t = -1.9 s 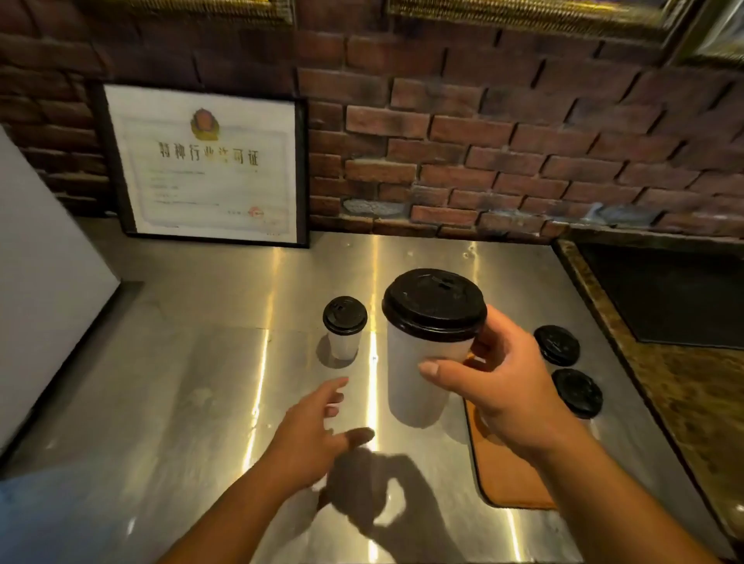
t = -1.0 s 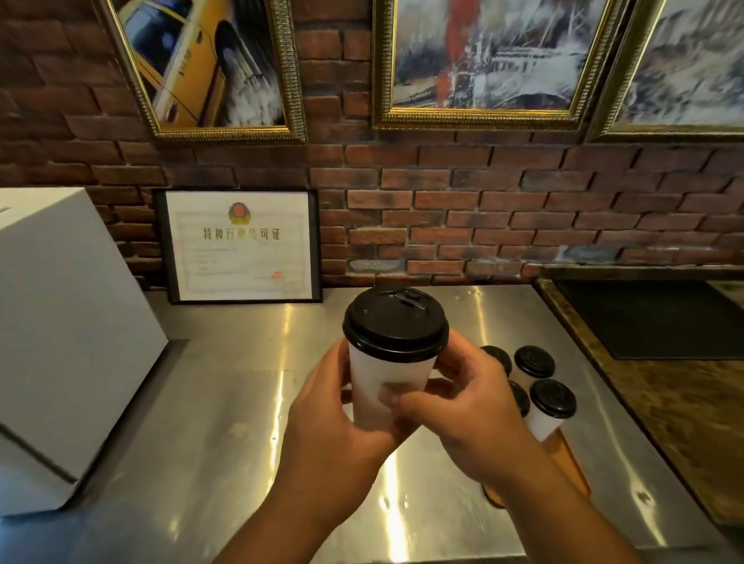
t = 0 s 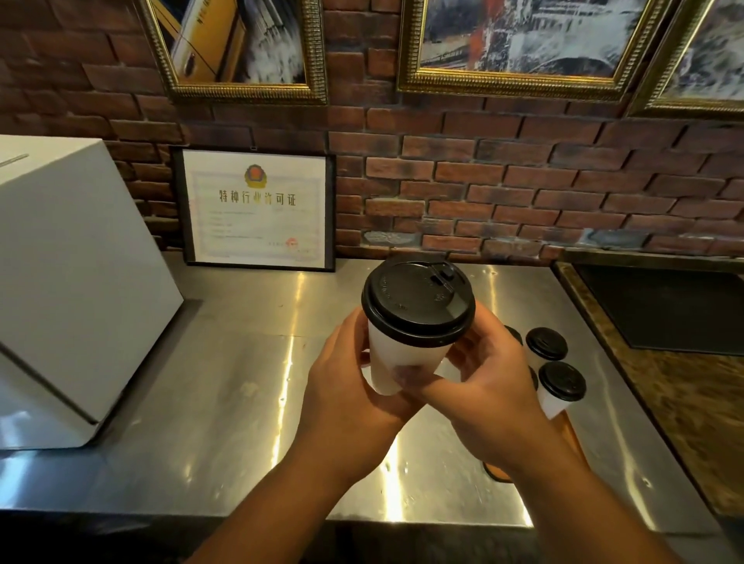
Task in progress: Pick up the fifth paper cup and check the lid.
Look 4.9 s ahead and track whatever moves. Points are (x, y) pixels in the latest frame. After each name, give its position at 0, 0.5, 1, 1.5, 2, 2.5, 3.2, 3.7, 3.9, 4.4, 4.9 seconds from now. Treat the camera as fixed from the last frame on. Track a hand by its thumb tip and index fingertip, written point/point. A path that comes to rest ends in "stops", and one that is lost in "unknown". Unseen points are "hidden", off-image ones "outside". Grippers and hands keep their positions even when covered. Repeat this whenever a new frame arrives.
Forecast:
white paper cup with black lid: (412, 329) (411, 332) (413, 329) (421, 330) (425, 324) (425, 318) (423, 315) (419, 310) (421, 310) (427, 315) (424, 318)
left hand: (440, 385)/(396, 315) (437, 390)/(394, 312) (434, 390)/(398, 318) (433, 396)/(399, 329) (452, 390)/(407, 320) (456, 388)/(409, 305) (459, 376)/(407, 302) (453, 371)/(398, 291) (456, 370)/(398, 290) (464, 372)/(404, 295) (463, 376)/(400, 298)
right hand: (388, 379)/(422, 294) (383, 382)/(423, 298) (381, 382)/(427, 300) (386, 386)/(436, 293) (396, 378)/(439, 294) (399, 362)/(435, 285) (409, 348)/(438, 282) (412, 344)/(432, 279) (415, 345)/(436, 278) (417, 355)/(433, 282) (414, 357)/(431, 285)

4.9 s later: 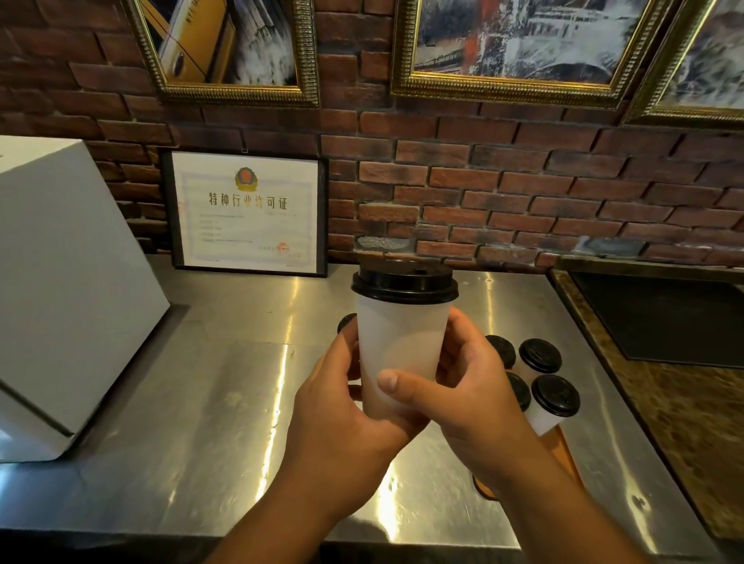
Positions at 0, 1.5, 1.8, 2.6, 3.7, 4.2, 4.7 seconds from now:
left hand: (440, 409)/(376, 318) (444, 420)/(384, 323) (431, 419)/(374, 328) (419, 410)/(368, 331) (427, 426)/(377, 329) (425, 411)/(380, 338) (425, 413)/(382, 331)
right hand: (388, 385)/(412, 303) (381, 389)/(414, 307) (379, 388)/(408, 307) (364, 391)/(403, 311) (372, 406)/(407, 316) (367, 413)/(410, 320) (361, 411)/(405, 309)

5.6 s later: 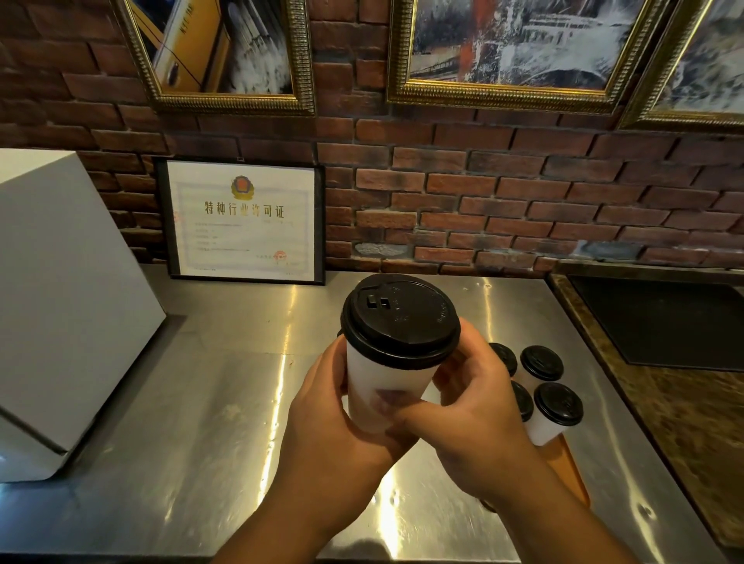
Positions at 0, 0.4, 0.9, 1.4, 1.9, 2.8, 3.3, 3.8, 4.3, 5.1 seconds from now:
left hand: (430, 425)/(376, 336) (431, 427)/(382, 331) (442, 428)/(391, 336) (436, 433)/(387, 338) (438, 432)/(388, 337) (445, 432)/(386, 335) stops
right hand: (374, 415)/(404, 319) (377, 405)/(408, 312) (381, 405)/(414, 316) (383, 407)/(416, 312) (385, 402)/(414, 306) (394, 394)/(409, 309) (393, 388)/(411, 312) (396, 385)/(410, 311) (388, 390)/(407, 313) (380, 386)/(412, 308)

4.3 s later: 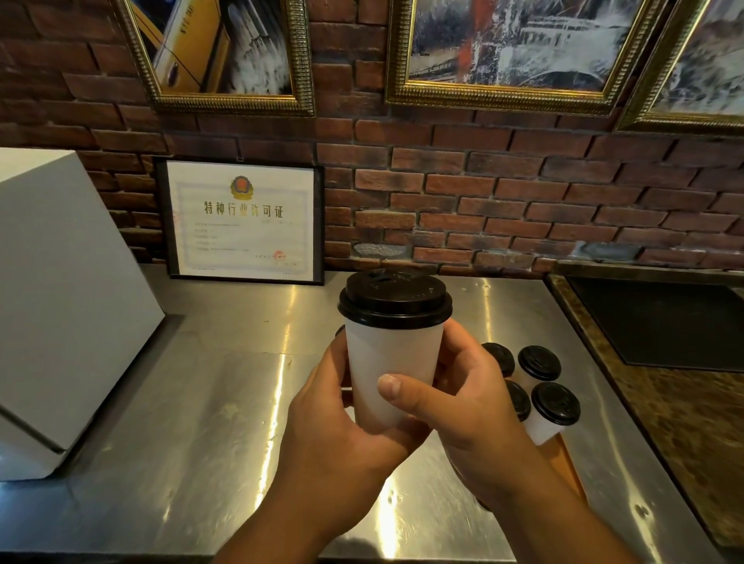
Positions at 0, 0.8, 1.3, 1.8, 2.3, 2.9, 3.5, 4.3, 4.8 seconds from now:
white paper cup with black lid: (393, 351) (393, 349) (393, 339) (395, 334) (395, 337) (391, 338) (385, 338) (390, 339) (392, 342)
left hand: (438, 427)/(374, 327) (442, 426)/(369, 325) (437, 416)/(377, 319) (442, 406)/(383, 314) (440, 413)/(386, 317) (422, 407)/(373, 314) (418, 407)/(364, 308) (419, 402)/(370, 308) (426, 415)/(376, 313)
right hand: (383, 387)/(403, 311) (375, 382)/(407, 306) (386, 366)/(405, 297) (392, 351)/(411, 291) (390, 349)/(411, 293) (379, 364)/(406, 293) (376, 381)/(399, 298) (377, 398)/(407, 303) (385, 388)/(402, 302)

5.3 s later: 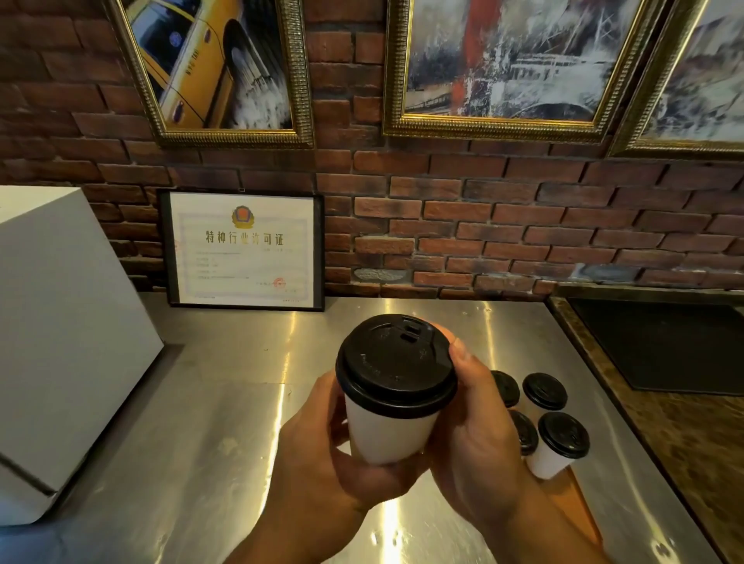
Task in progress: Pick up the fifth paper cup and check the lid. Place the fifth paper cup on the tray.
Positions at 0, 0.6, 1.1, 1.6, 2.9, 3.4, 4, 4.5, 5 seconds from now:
white paper cup with black lid: (393, 393) (402, 393) (409, 409) (418, 416) (418, 403) (425, 405) (469, 415) (496, 458) (539, 487)
left hand: (443, 487)/(376, 361) (448, 489)/(385, 369) (452, 512)/(396, 381) (456, 512)/(405, 390) (444, 480)/(393, 370) (458, 486)/(405, 375) (499, 482)/(448, 383) (515, 519)/(491, 431) (413, 539)/(388, 500)
right hand: (438, 335)/(388, 327) (466, 313)/(395, 315) (456, 288)/(360, 341) (457, 299)/(380, 348) (404, 427)/(454, 297) (405, 460)/(424, 364) (448, 470)/(459, 379) (473, 500)/(487, 414) (521, 522)/(533, 458)

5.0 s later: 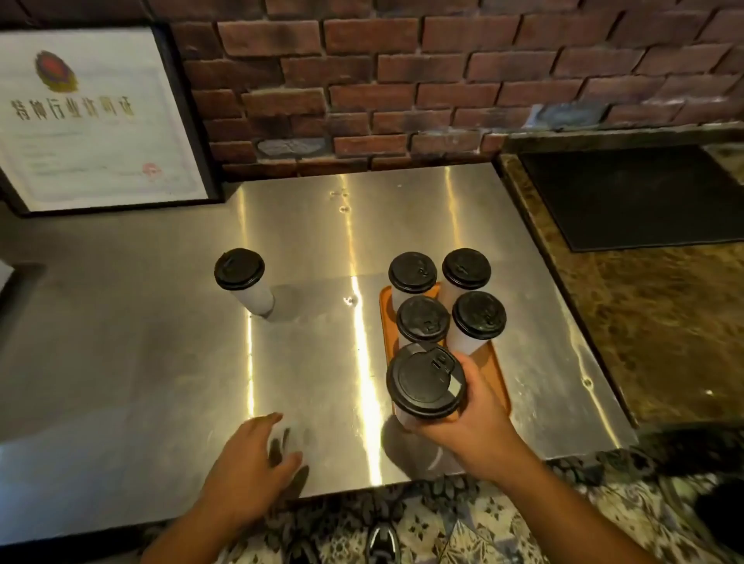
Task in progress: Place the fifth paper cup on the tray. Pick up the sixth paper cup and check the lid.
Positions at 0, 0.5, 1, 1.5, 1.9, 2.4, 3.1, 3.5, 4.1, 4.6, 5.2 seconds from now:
white paper cup with black lid: (246, 283) (246, 283) (246, 283) (246, 283) (246, 283) (248, 280) (211, 277) (110, 288) outside outside outside
left hand: (303, 446)/(282, 409) (298, 468)/(250, 412) (298, 464)/(250, 412) (254, 421)/(224, 375) (252, 410)/(221, 368) (255, 410)/(225, 374) (244, 407)/(216, 367) (189, 370)/(147, 282) outside (11, 510)/outside (69, 484)/outside
right hand: (406, 425)/(424, 356) (419, 420)/(438, 363) (416, 424)/(436, 368) (351, 481)/(357, 482) (254, 313)/(278, 281) (242, 304)/(252, 270) (198, 300)/(214, 253) (95, 317)/(111, 244) outside outside (0, 469)/outside

